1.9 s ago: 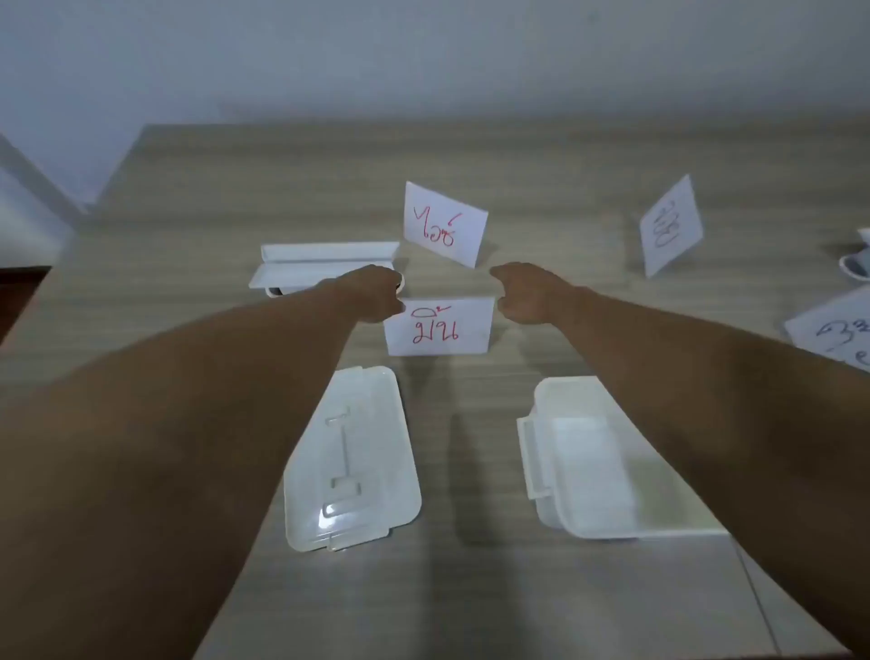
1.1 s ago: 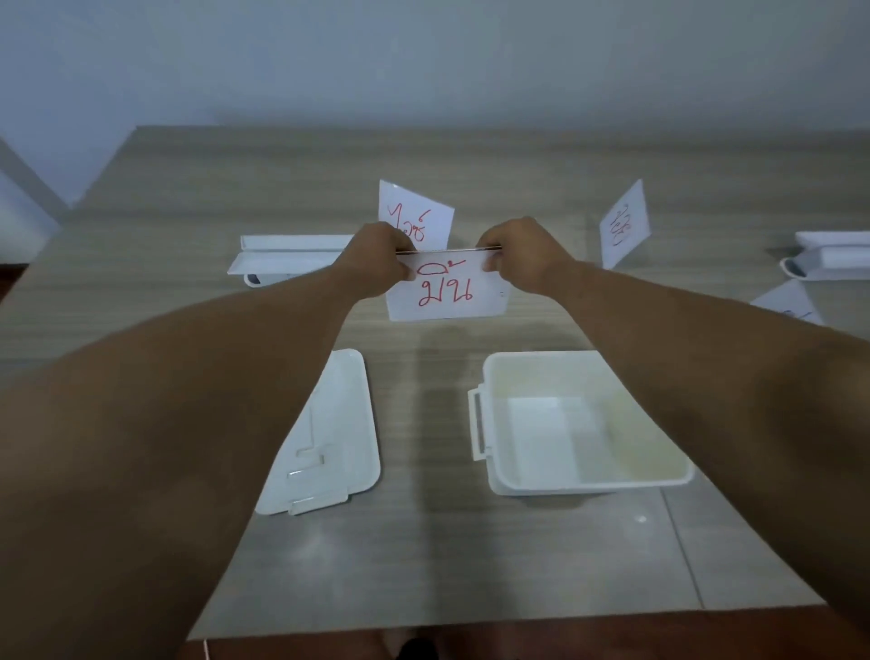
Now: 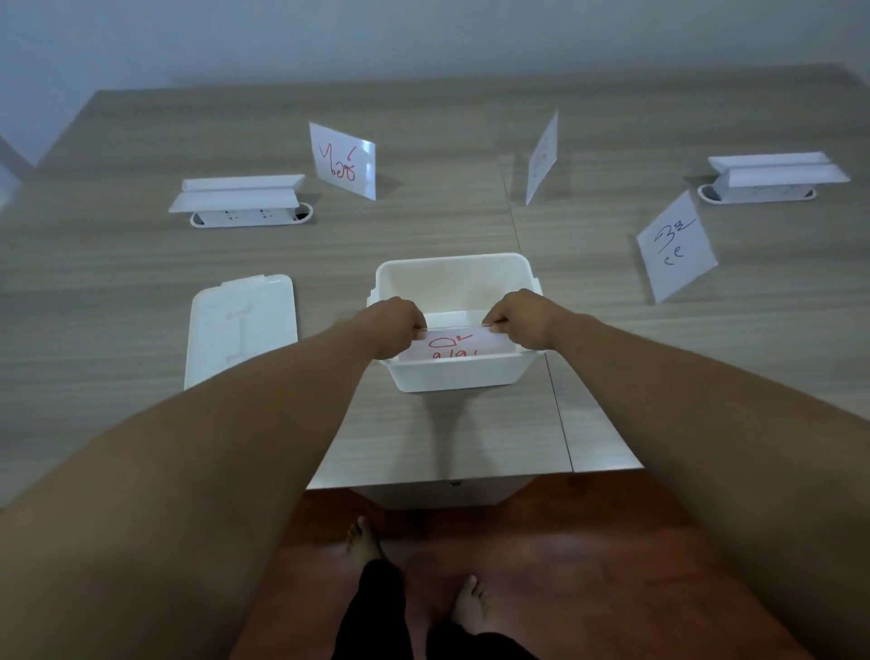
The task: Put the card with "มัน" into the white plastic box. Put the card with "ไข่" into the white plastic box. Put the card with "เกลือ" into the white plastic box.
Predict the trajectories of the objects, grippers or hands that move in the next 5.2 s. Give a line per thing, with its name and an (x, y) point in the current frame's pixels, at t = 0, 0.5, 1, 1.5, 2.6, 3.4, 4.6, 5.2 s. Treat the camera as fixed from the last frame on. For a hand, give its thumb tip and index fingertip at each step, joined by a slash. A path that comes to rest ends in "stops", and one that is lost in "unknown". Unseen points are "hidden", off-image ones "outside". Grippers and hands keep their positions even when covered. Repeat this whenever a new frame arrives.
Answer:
white card with red ไอซ์ (ไข่) lettering: (343, 161) (343, 161) (343, 161) (341, 158) (424, 226) (462, 356) hidden hidden
white card with dark blue lettering: (676, 246) (676, 246) (676, 246) (676, 246) (676, 246) (676, 246) (676, 246) (661, 227)
left hand: (419, 332)/(419, 338) (383, 253)/(389, 262) (294, 115)/(293, 117) (307, 135)/(320, 116) (383, 190)/(388, 190) (416, 347)/(421, 358) (664, 196)/(661, 184) (660, 185)/(679, 159)
right hand: (498, 327)/(489, 324) (495, 253)/(493, 266) (397, 146)/(395, 140) (368, 154)/(372, 147) (468, 181)/(463, 180) (516, 346)/(519, 361) (727, 253)/(733, 247) (712, 224)/(705, 226)

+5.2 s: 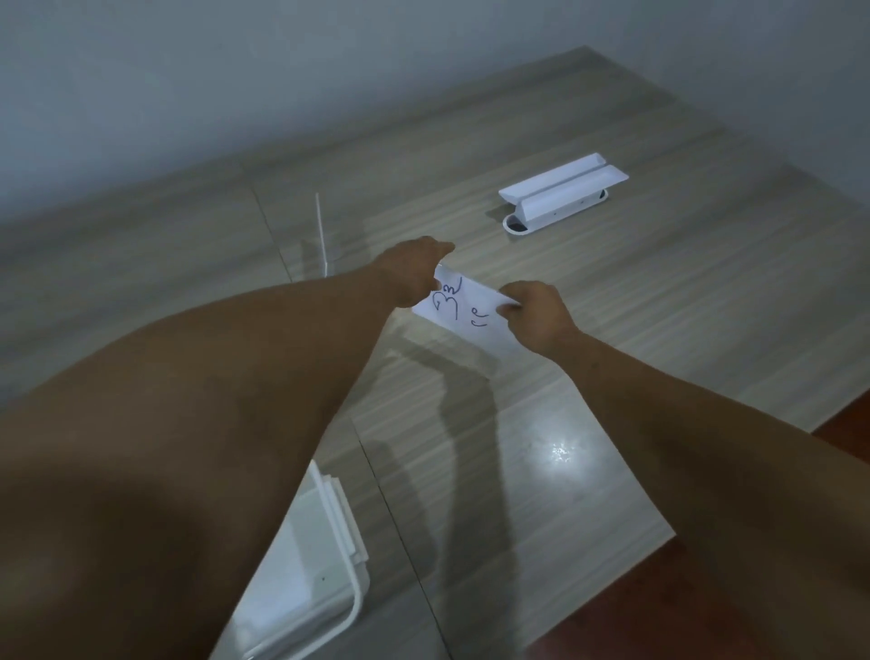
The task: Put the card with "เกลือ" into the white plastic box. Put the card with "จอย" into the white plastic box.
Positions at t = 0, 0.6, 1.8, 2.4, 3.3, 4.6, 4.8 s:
white card with dark blue lettering: (466, 310) (231, 475) hidden hidden hidden hidden hidden
white card with red จอย lettering: (322, 237) (322, 237) (322, 237) (322, 237) (310, 246) (204, 520) (226, 579)
left hand: (437, 281)/(449, 241) (158, 459)/(161, 434) (141, 612)/(161, 607) (168, 299)/(170, 283) (204, 262)/(198, 245) (56, 566)/(79, 544) (90, 638)/(113, 612)
right hand: (508, 310)/(503, 310) (291, 428)/(286, 396) (269, 542)/(284, 535) (319, 287)/(322, 286) (327, 250)/(325, 257) (195, 506)/(195, 480) (228, 565)/(229, 544)

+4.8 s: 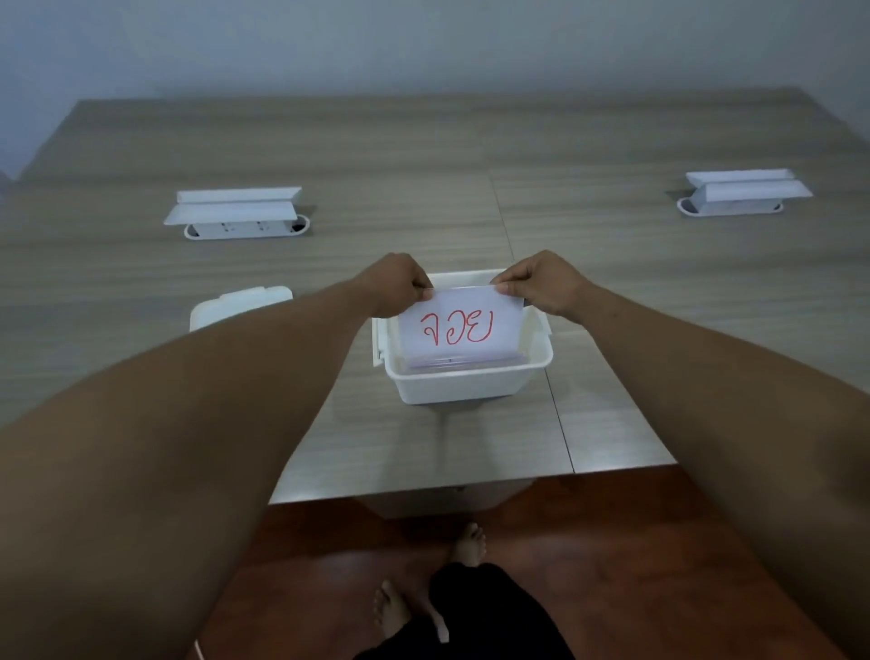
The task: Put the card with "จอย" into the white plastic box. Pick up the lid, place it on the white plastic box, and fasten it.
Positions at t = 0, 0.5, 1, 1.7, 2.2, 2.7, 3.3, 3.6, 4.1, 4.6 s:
white card with red จอย lettering: (459, 325) (466, 356) hidden hidden hidden hidden hidden hidden hidden hidden
white plastic lid with handle: (239, 306) (239, 306) (239, 306) (239, 306) (225, 343) (279, 226) (456, 188) (476, 236) (462, 328) (464, 325)
left hand: (428, 292)/(427, 294) (429, 350)/(432, 356) (354, 284)/(364, 284) (174, 337)/(172, 347) (176, 361)/(178, 371) (238, 250)/(240, 241) (397, 209)/(392, 222) (399, 249)/(404, 247) (385, 339)/(377, 357) (394, 332)/(376, 343)
right hand: (500, 292)/(495, 287) (501, 345)/(496, 346) (458, 264)/(453, 273) (307, 318)/(309, 315) (301, 347)/(293, 347) (350, 233)/(352, 231) (545, 215)/(541, 230) (554, 236)/(550, 251) (530, 309)/(538, 327) (529, 308)/(529, 331)

